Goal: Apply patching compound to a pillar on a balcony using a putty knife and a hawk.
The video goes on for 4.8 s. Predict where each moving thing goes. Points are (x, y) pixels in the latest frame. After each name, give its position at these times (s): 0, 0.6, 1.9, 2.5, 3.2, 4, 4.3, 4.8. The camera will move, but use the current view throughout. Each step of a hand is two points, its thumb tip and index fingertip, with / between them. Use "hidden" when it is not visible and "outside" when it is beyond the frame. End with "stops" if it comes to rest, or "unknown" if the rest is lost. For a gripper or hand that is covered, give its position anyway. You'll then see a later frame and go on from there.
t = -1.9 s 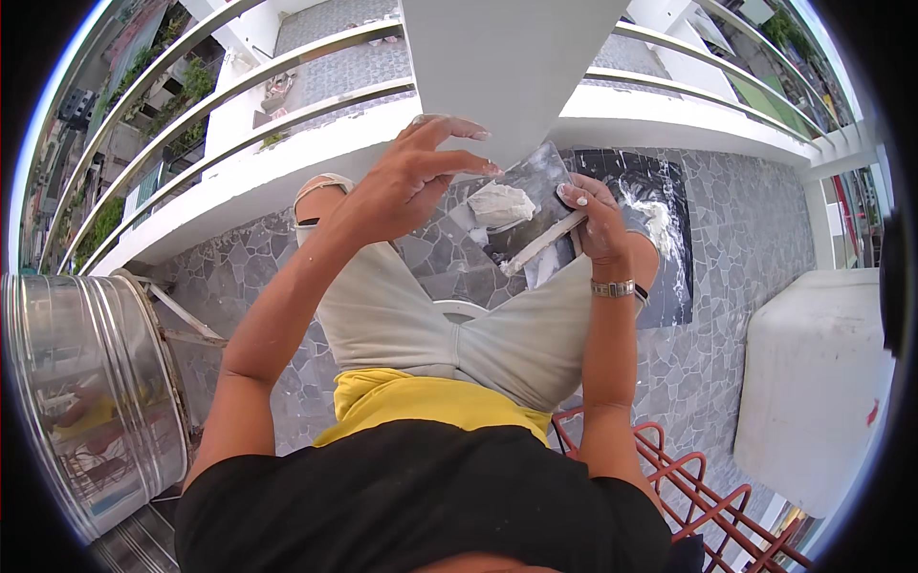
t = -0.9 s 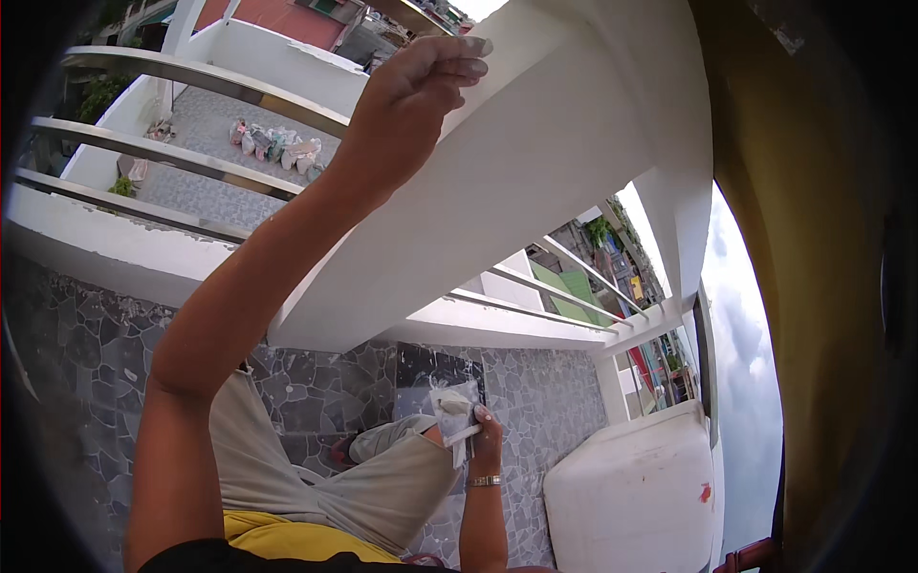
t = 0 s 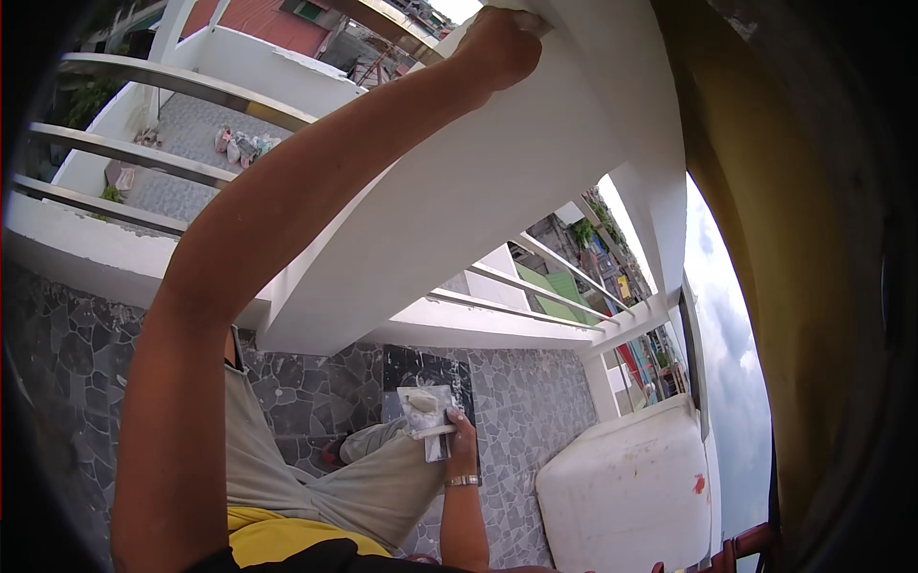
left hand: (519, 50)/(550, 27) (479, 55)/(513, 33) (568, 72)/(563, 42) (510, 50)/(514, 22) (523, 57)/(546, 25) (560, 112)/(548, 43) (554, 113)/(547, 41) (560, 127)/(562, 57)

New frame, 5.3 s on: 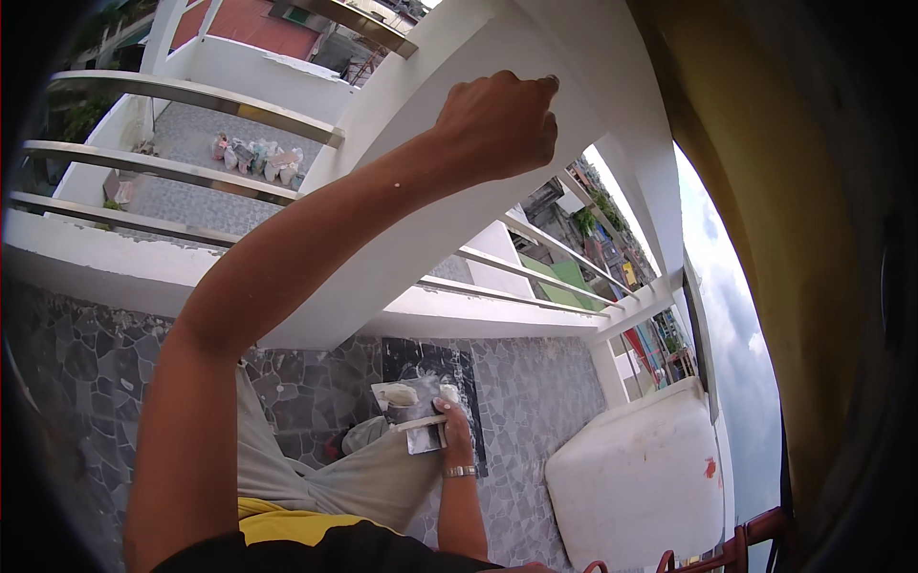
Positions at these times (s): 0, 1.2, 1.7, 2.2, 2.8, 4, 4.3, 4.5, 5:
left hand: (531, 116)/(546, 69) (464, 14)/outside (450, 6)/outside (450, 15)/(487, 3) (458, 9)/(485, 3) (442, 22)/outside (446, 32)/(491, 6) (440, 19)/outside (448, 10)/(482, 1)

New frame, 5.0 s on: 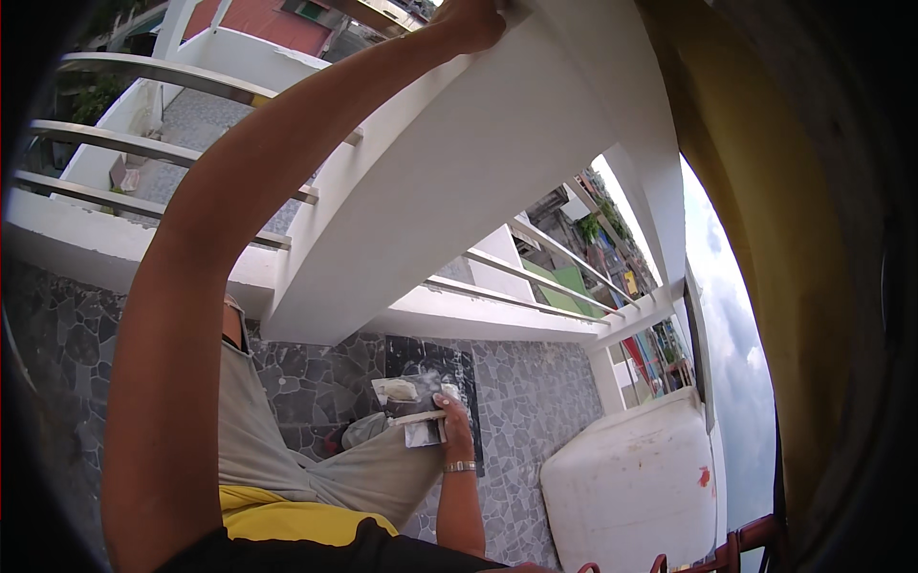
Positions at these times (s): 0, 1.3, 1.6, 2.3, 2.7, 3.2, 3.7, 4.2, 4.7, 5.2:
left hand: (474, 20)/(507, 12) (474, 24)/(500, 14) (456, 39)/(494, 18) (443, 57)/(486, 26) (449, 56)/(483, 29) (450, 41)/(478, 12) (451, 49)/(505, 14) (468, 49)/(517, 12) (458, 63)/(492, 26) (481, 26)/(486, 19)

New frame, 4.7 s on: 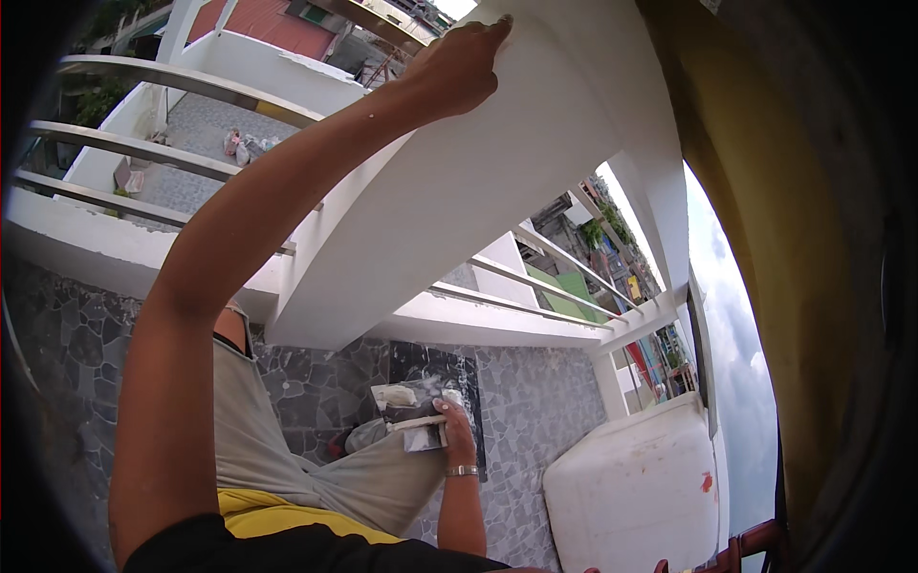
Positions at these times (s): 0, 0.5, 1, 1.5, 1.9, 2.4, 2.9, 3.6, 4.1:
metal trowel and putty knife bunch with white compound: (410, 411) (410, 411) (413, 412) (406, 418) (388, 403) (390, 406) (398, 410) stops
left hand: (466, 69)/(500, 32) (488, 33)/(493, 25) (506, 22)/(520, 24) (500, 51)/(507, 22) (494, 73)/(481, 27) (526, 69)/(504, 0) (518, 98)/(521, 31) (542, 143)/(551, 103) (460, 32)/(490, 23)
right hand: (439, 403)/(431, 402) (441, 403)/(434, 402) (441, 406)/(435, 402) (434, 408)/(426, 406) (413, 394)/(419, 404) (417, 398)/(423, 408) (426, 400)/(426, 410) stops

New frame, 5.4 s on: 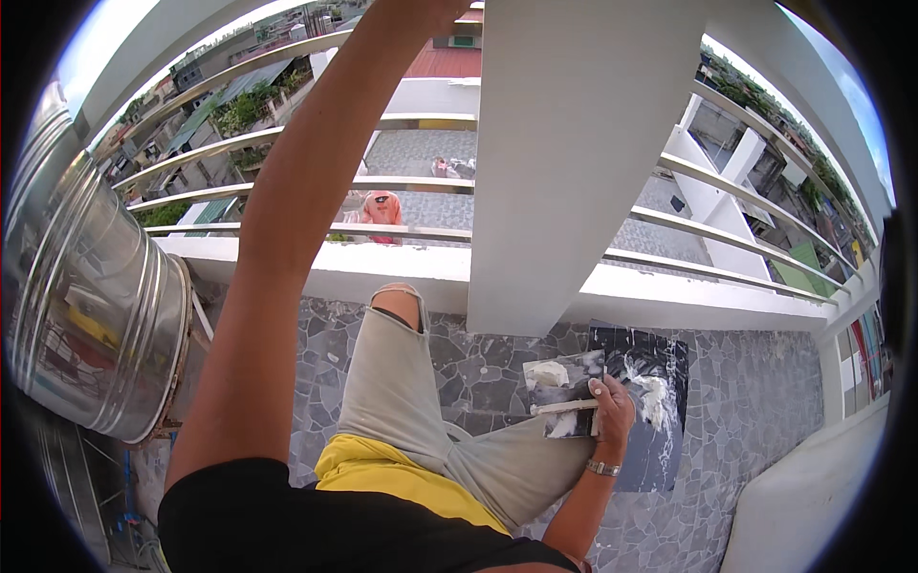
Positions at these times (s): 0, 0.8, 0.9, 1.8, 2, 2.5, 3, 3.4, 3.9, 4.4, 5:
metal trowel and putty knife bunch with white compound: (564, 391) (562, 387) (562, 388) (563, 388) (562, 388) (564, 382) (591, 397) (577, 395) (556, 391) (574, 362) (579, 324)
left hand: outside outside outside (485, 21)/outside (477, 35)/outside (593, 81)/(585, 57) (510, 323)/(493, 336) (511, 334)/(512, 342) (519, 334)/(543, 345) (505, 292)/(523, 305) (552, 1)/outside
right hand: (601, 382)/(599, 391) (597, 382)/(603, 397) (596, 382)/(603, 398) (595, 383)/(601, 396) (593, 382)/(598, 395) (594, 378)/(589, 382) (624, 399)/(617, 391) (614, 396)/(613, 391) (598, 372)/(586, 365) (612, 347)/(603, 346) (614, 315)/(607, 316)

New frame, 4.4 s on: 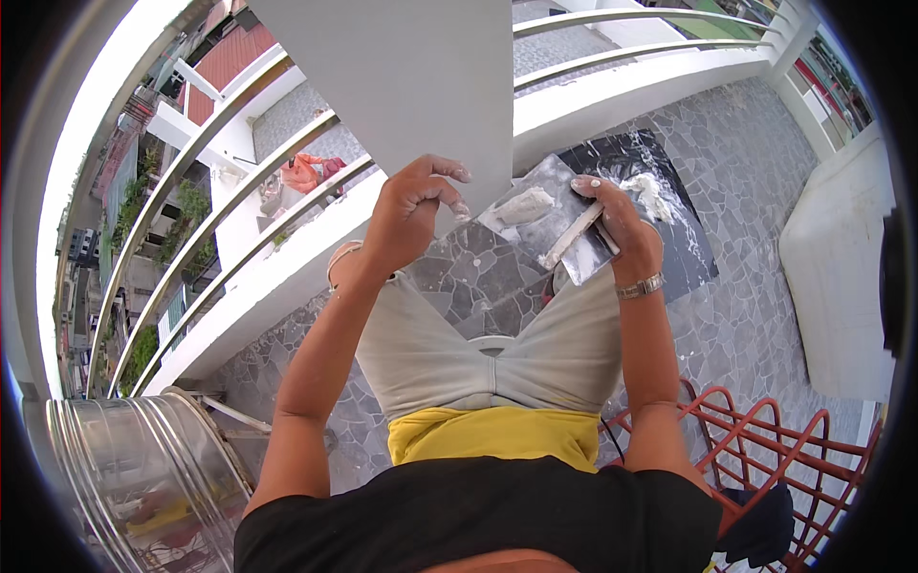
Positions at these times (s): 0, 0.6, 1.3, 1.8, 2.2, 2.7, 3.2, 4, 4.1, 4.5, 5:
metal trowel and putty knife bunch with white compound: (554, 221) (535, 178) (545, 187) (542, 182) (539, 186) stops
right hand: (582, 184)/(573, 187) (565, 149)/(558, 154) (571, 159)/(564, 162) (568, 155)/(561, 160) (562, 159)/(553, 159) (561, 161)/(554, 164) stops

